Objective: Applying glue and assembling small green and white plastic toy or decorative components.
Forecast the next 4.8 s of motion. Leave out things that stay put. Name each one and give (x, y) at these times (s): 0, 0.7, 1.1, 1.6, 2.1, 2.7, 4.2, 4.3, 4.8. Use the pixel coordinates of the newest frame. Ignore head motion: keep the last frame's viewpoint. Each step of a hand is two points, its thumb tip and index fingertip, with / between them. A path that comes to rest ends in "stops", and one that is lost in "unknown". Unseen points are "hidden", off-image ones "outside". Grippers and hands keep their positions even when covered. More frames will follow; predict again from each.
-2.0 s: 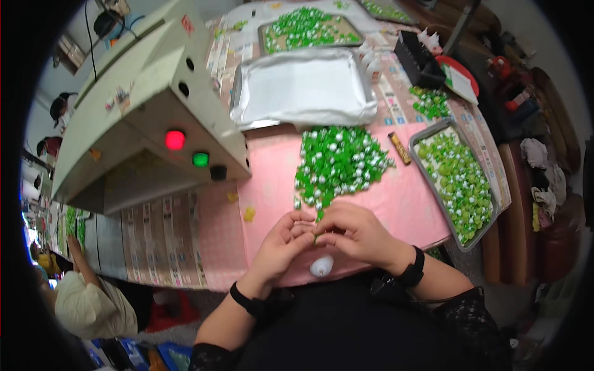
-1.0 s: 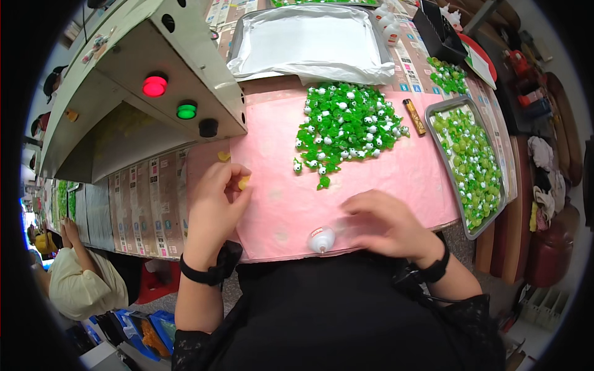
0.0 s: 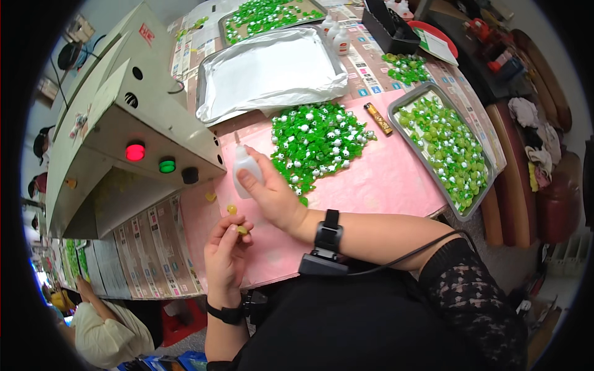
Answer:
white squeeze glue bottle: (246, 171) (314, 166) (338, 195) (352, 198) (339, 206) (352, 204) (332, 225) stops
yellow plastic shell: (242, 230) (249, 235) (266, 233) (267, 232) (274, 229) (288, 230) (290, 235) stops
left hand: (233, 228)/(240, 217) (242, 235)/(248, 222) (263, 234)/(269, 221) (268, 234)/(268, 218) (273, 229)/(274, 216) (279, 232)/(289, 215) (281, 236)/(292, 221) (281, 236)/(294, 221) (278, 232)/(301, 225)
right hand: (242, 171)/(243, 157) (313, 164)/(309, 152) (344, 197)/(333, 183) (349, 210)/(342, 186) (342, 210)/(343, 191) (354, 214)/(359, 185) (325, 236)/(339, 211) stops

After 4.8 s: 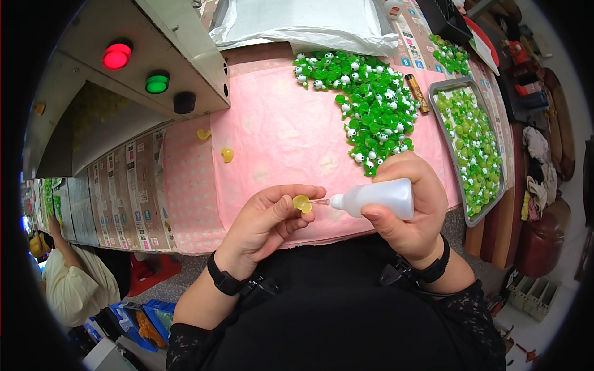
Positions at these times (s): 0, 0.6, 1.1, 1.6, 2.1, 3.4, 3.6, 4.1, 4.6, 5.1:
white squeeze glue bottle: (376, 199) (385, 187) (333, 228) stops
yellow plastic shell: (303, 204) (299, 197) (295, 176) (295, 176) (311, 175) (316, 180) (322, 192) (328, 208) (332, 218) (332, 219)
green and white toy turtle body: hidden hidden hidden hidden (347, 164) (322, 179) (322, 187) (328, 205) (332, 215) (332, 216)
left hand: (286, 194)/(312, 189) (284, 194)/(309, 185) (276, 173)/(295, 159) (274, 170)/(296, 158) (295, 173)/(312, 157) (310, 179)/(308, 165) (312, 192)/(306, 178) (319, 211)/(314, 202) (325, 222)/(316, 215) (327, 226)/(317, 220)
right hand: (358, 212)/(380, 183) (371, 203)/(383, 171) (343, 233)/(335, 209) (371, 150)/(377, 137) (356, 164)/(351, 156) (326, 190)/(331, 170) (329, 198)/(329, 179) (337, 213)/(335, 202) (341, 221)/(338, 211) (341, 224)/(341, 214)

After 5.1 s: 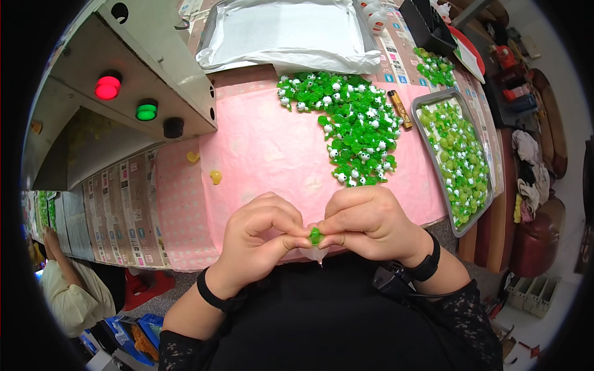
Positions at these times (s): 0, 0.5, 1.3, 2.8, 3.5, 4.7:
white squeeze glue bottle: (315, 252) (315, 252) (315, 252) (315, 252) (315, 252) (344, 213)
yellow plastic shell: (315, 238) (314, 225) (319, 234) (317, 225) (316, 213) hidden
yellow plastic shell: (215, 176) (215, 176) (215, 176) (215, 176) (215, 176) (264, 205)
green and white toy turtle body: (315, 236) (314, 222) (319, 231) (317, 223) (316, 210) hidden
left hand: (310, 244)/(300, 239) (310, 234)/(300, 229) (315, 240)/(305, 236) (312, 232)/(302, 226) (287, 217)/(291, 203) (256, 211)/(261, 188)
right hand: (323, 243)/(324, 233) (323, 233)/(320, 220) (324, 239)/(322, 226) (323, 233)/(325, 220) (319, 222)/(320, 202) (334, 227)/(329, 188)

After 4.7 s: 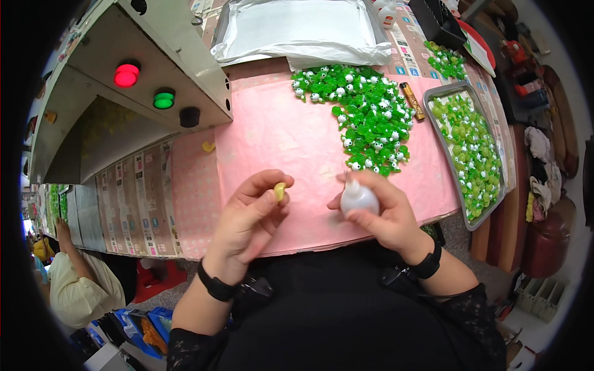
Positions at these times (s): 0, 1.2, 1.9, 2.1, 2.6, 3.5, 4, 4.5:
white squeeze glue bottle: (358, 199) (383, 194) (366, 214) (367, 214) (373, 212) (385, 188) (332, 228) (332, 228)
yellow plastic shell: (279, 191) (304, 200) (304, 207) (304, 207) (304, 208) (296, 200) (292, 184) (294, 184)
left hand: (271, 196)/(277, 174) (289, 200)/(305, 182) (291, 208)/(305, 192) unknown
right hand: (348, 214)/(344, 175) (372, 216)/(391, 176) (350, 226)/(370, 195) (349, 227)/(370, 196) (358, 222)/(379, 195) (376, 206)/(389, 176) (345, 243)/(342, 203) (353, 175)/(358, 167)

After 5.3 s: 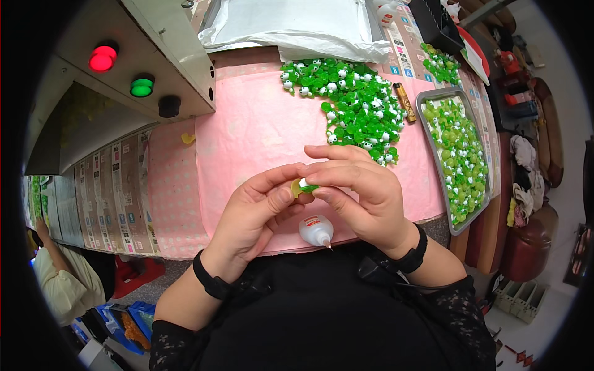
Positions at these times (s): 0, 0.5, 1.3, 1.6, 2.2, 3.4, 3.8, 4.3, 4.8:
yellow plastic shell: (296, 188) (293, 187) (307, 204) (310, 214) (308, 216) (309, 220) (310, 220) (312, 213) (317, 209)
green and white toy turtle body: (307, 185) (296, 187) (305, 199) (311, 211) (308, 214) (309, 218) (310, 218) (312, 211) (317, 207)
left hand: (289, 186)/(301, 169) (285, 184)/(297, 163) (300, 206)/(293, 197) (304, 217)/(298, 206) (306, 216)/(306, 192) (307, 224)/(302, 203) (308, 223)/(305, 202) (308, 214)/(308, 191) (291, 205)/(294, 180)
right hand: (320, 192)/(314, 180) (309, 196)/(302, 188) (309, 215)/(303, 202) (318, 219)/(310, 208) (317, 224)/(306, 214) (323, 228)/(320, 222) (323, 232)/(320, 220) (322, 220)/(315, 208) (321, 216)/(314, 203)

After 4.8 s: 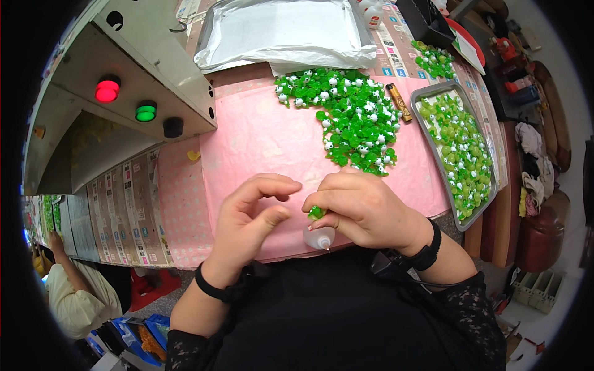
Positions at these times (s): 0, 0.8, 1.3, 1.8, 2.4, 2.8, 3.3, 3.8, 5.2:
white squeeze glue bottle: (319, 237) (319, 237) (319, 237) (327, 229) (398, 178) (386, 193) (358, 192) (357, 194) (295, 191)
yellow plastic shell: (316, 214) (337, 206) hidden hidden hidden hidden hidden hidden hidden
yellow plastic shell: (193, 155) (192, 157) (209, 168) (284, 200) (329, 183) (288, 165) (235, 142) (220, 175) (82, 255)
green and white toy turtle body: (316, 212) (336, 203) hidden hidden hidden hidden hidden hidden hidden
left hand: (292, 212)/(294, 188) (194, 164)/(193, 145) (211, 179)/(210, 164) (270, 209)/(271, 197) (288, 215)/(291, 192) (326, 190)/(327, 179) (243, 146)/(240, 134) (216, 174)/(226, 150) (64, 252)/(58, 232)
right hand: (321, 220)/(313, 209) (334, 217)/(333, 198) (443, 155)/(451, 129) (331, 243)/(322, 222) (392, 180)/(388, 161) (380, 195)/(374, 183) (353, 198)/(346, 179) (356, 198)/(348, 175) (342, 203)/(346, 190)

